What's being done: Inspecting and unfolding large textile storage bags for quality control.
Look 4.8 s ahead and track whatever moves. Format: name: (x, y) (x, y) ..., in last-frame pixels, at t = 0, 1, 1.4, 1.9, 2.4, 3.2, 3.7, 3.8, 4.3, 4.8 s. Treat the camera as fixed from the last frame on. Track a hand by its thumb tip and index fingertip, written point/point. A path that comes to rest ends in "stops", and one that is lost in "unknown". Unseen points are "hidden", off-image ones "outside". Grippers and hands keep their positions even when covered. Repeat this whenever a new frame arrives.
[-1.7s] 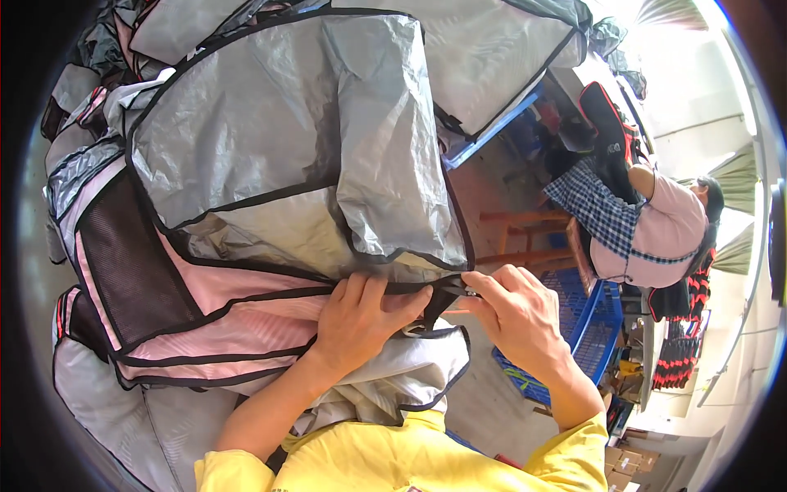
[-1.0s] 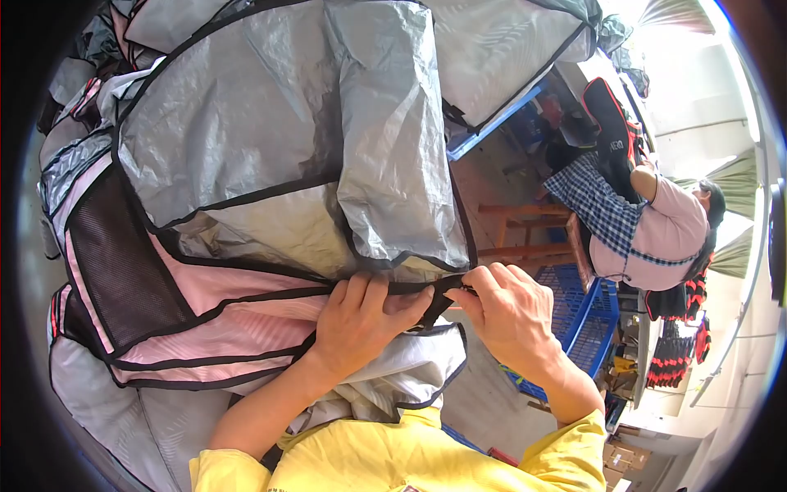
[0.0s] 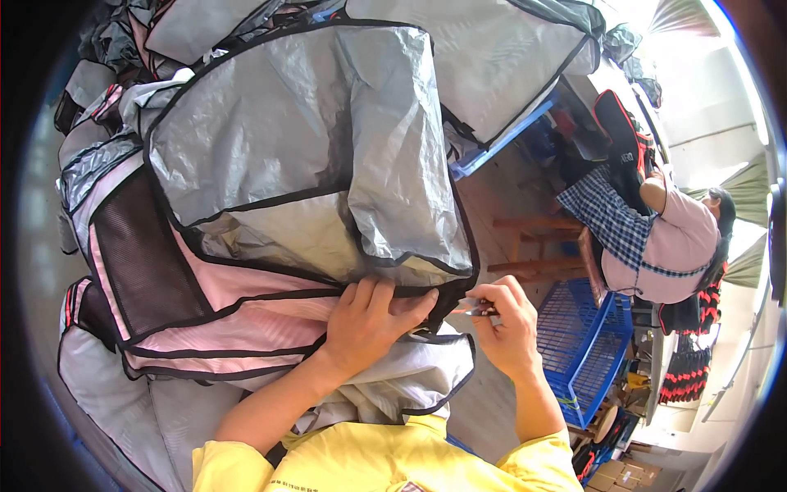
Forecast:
gray and pink storage bag with silver lining: (295, 215) (295, 210) (295, 212) (297, 213) (295, 220) (285, 223) (285, 226) (287, 247) (303, 229) (305, 259)
small black thread snips with orange cord: (482, 311) (469, 296) (468, 296) (465, 295) (458, 317) (519, 241) (491, 272) (491, 280) (481, 299) (485, 303)
left hand: (402, 312)/(434, 296) (406, 315)/(430, 296) (405, 314)/(430, 295) (407, 314)/(430, 296) (403, 315)/(435, 294) (352, 319)/(359, 296) (252, 270)/(255, 258) (267, 294)/(269, 280) (228, 224)/(200, 175) (352, 293)/(388, 262)
right hand: (470, 308)/(474, 290) (460, 301)/(477, 295) (460, 303)/(478, 295) (459, 302)/(475, 297) (459, 315)/(463, 310) (496, 221)/(486, 226) (483, 262)/(483, 251) (487, 271)/(485, 260) (472, 293)/(471, 283) (472, 301)/(478, 292)

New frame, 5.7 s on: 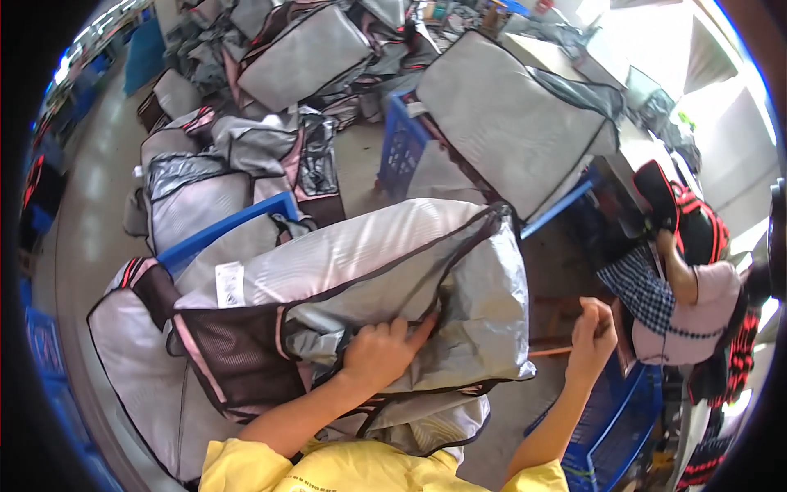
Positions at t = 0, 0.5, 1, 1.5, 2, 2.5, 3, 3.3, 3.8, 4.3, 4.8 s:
gray and pink storage bag with silver lining: (363, 314) (353, 313) (353, 310) (364, 288) outside (678, 189) stops
gray and pink storage bag with silver lining: (280, 154) (280, 154) (280, 154) (280, 154) (280, 154) (280, 154) (280, 154) (280, 154) (280, 154) (301, 96) (321, 24)
small black thread snips with orange cord: (496, 327) (481, 302) (471, 304) (517, 327) (548, 392) (526, 380) hidden hidden hidden hidden hidden
left hand: (407, 340)/(433, 314) (393, 357)/(423, 335) (388, 353)/(416, 331) (365, 225)/(355, 211) unknown
right hand: (587, 306)/(580, 302) (469, 296)/(482, 286) (463, 306)/(476, 294) (503, 317)/(522, 297) (544, 379)/(548, 374) (521, 367)/(526, 362) (460, 350)/(462, 348) (485, 349)/(489, 344) (508, 382)/(515, 388) (507, 401)/(509, 406) (482, 345)/(471, 346)

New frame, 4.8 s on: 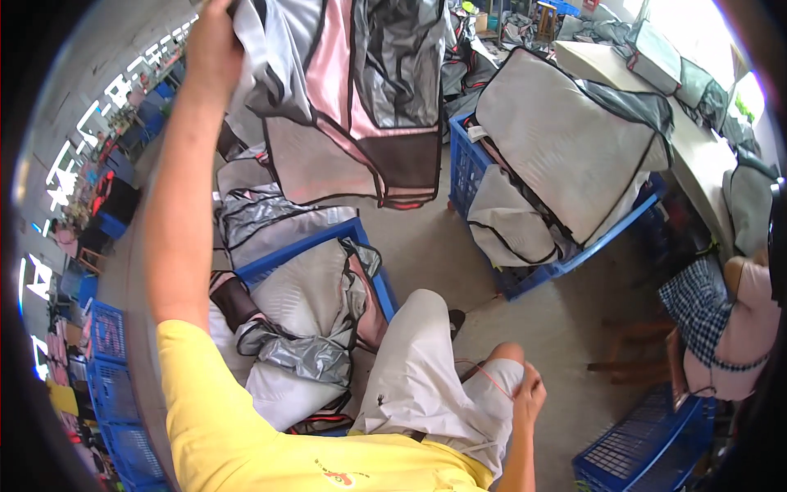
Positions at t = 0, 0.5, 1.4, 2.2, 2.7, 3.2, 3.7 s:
gray and pink storage bag with silver lining: (344, 86) (380, 226) (366, 271) (355, 310) (364, 309) (368, 275) (360, 319)
small black thread snips with orange cord: hidden hidden (418, 382) (420, 407) (435, 387) (451, 367) (465, 347)
right hand: (530, 372)/(521, 371) (489, 345)/(474, 335) (417, 371)/(393, 362) (411, 398)/(407, 385) (587, 468)/(602, 416) (570, 412)/(542, 369) (453, 339)/(441, 335)

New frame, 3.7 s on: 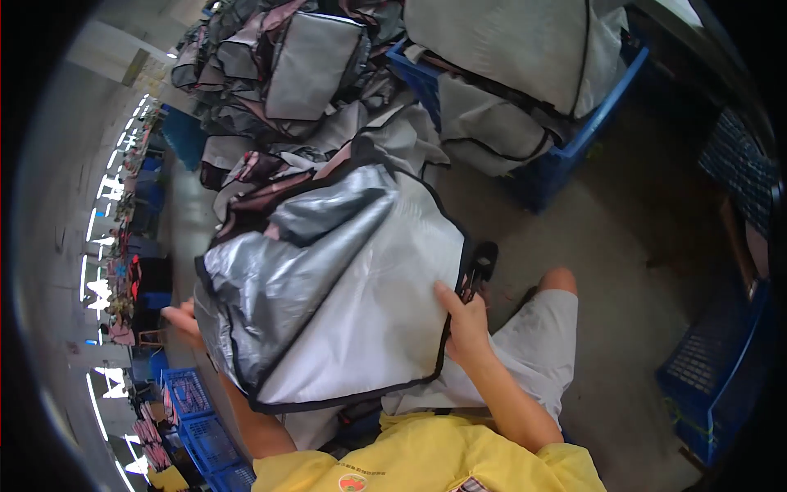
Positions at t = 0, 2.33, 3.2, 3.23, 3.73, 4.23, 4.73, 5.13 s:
gray and pink storage bag with silver lining: (338, 289) (329, 280) (289, 274) (292, 265) (303, 247) (440, 273) (443, 272) (462, 263)
small black thread snips with orange cord: (469, 285) (455, 282) (392, 318) (395, 310) (508, 272) hidden hidden hidden
left hand: (166, 312)/(188, 313) (254, 252)/(251, 247) (180, 235)/(190, 224) (185, 244)/(194, 232) (184, 206)/(187, 230) (419, 194)/(406, 206) (425, 192)/(414, 202) (284, 301)/(260, 293)
right hand: (448, 280)/(437, 279) (433, 282)/(434, 280) (365, 321)/(379, 323) (370, 313)/(389, 319) (469, 281)/(492, 265) (625, 281)/(628, 264) (622, 267)/(621, 265) (638, 303)/(624, 309)

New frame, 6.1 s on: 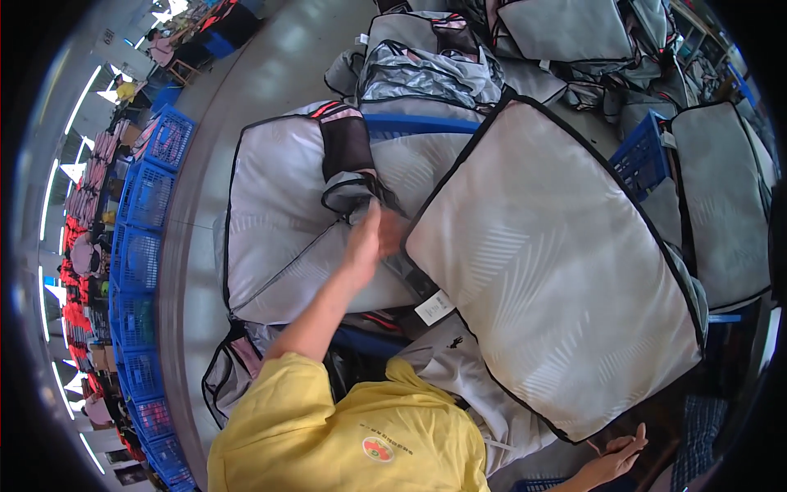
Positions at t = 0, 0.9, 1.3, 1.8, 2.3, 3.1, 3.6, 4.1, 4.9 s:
gray and pink storage bag with silver lining: (553, 271) (573, 240) (573, 239) (575, 241) (567, 240) stops
small black thread snips with orange cord: hidden (486, 305) (507, 285) (517, 232) (517, 258) hidden hidden hidden (506, 288)
left hand: (381, 204)/(399, 216) (458, 269)/(436, 250) (478, 286)/(481, 278) (485, 287)/(480, 285) (480, 290)/(479, 287) (474, 288)/(478, 278) (472, 285)/(478, 279) (473, 287)/(474, 276) (463, 280)/(472, 280)
right hand: (645, 439)/(646, 424) (506, 313)/(488, 270) (502, 291)/(499, 264) (519, 237)/(514, 207) (496, 261)/(496, 237) (488, 277)/(486, 268) (475, 270)/(469, 256) (479, 273)/(485, 269) (493, 297)/(500, 268)

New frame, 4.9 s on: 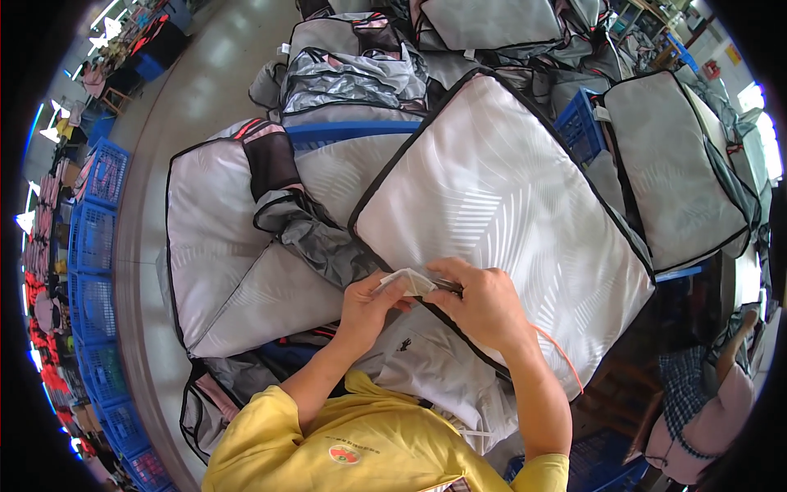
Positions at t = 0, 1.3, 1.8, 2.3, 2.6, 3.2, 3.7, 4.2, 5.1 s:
gray and pink storage bag with silver lining: (502, 228) (508, 254) (533, 264) (548, 285) (659, 227) (471, 217) (501, 235) (491, 241) (514, 250)
small black thread snips with orange cord: (445, 285) (606, 348) (581, 364) (580, 394) (623, 355) (568, 340) (569, 354) (560, 356) (589, 380)
left hand: (402, 283)/(411, 281) (368, 278)/(379, 277) (474, 141)/(478, 121) (542, 195)/(533, 164) (633, 51)/(641, 17) (405, 318)/(402, 318) (430, 295)/(434, 291) (408, 361)/(408, 362) (459, 318)/(455, 312)
right hand: (434, 296)/(436, 266) (597, 332)/(592, 325) (578, 352)/(577, 346) (582, 376)/(578, 377) (627, 333)/(628, 331) (558, 332)/(563, 321) (565, 343)/(577, 333) (542, 368)/(550, 361) (579, 362)/(597, 355)

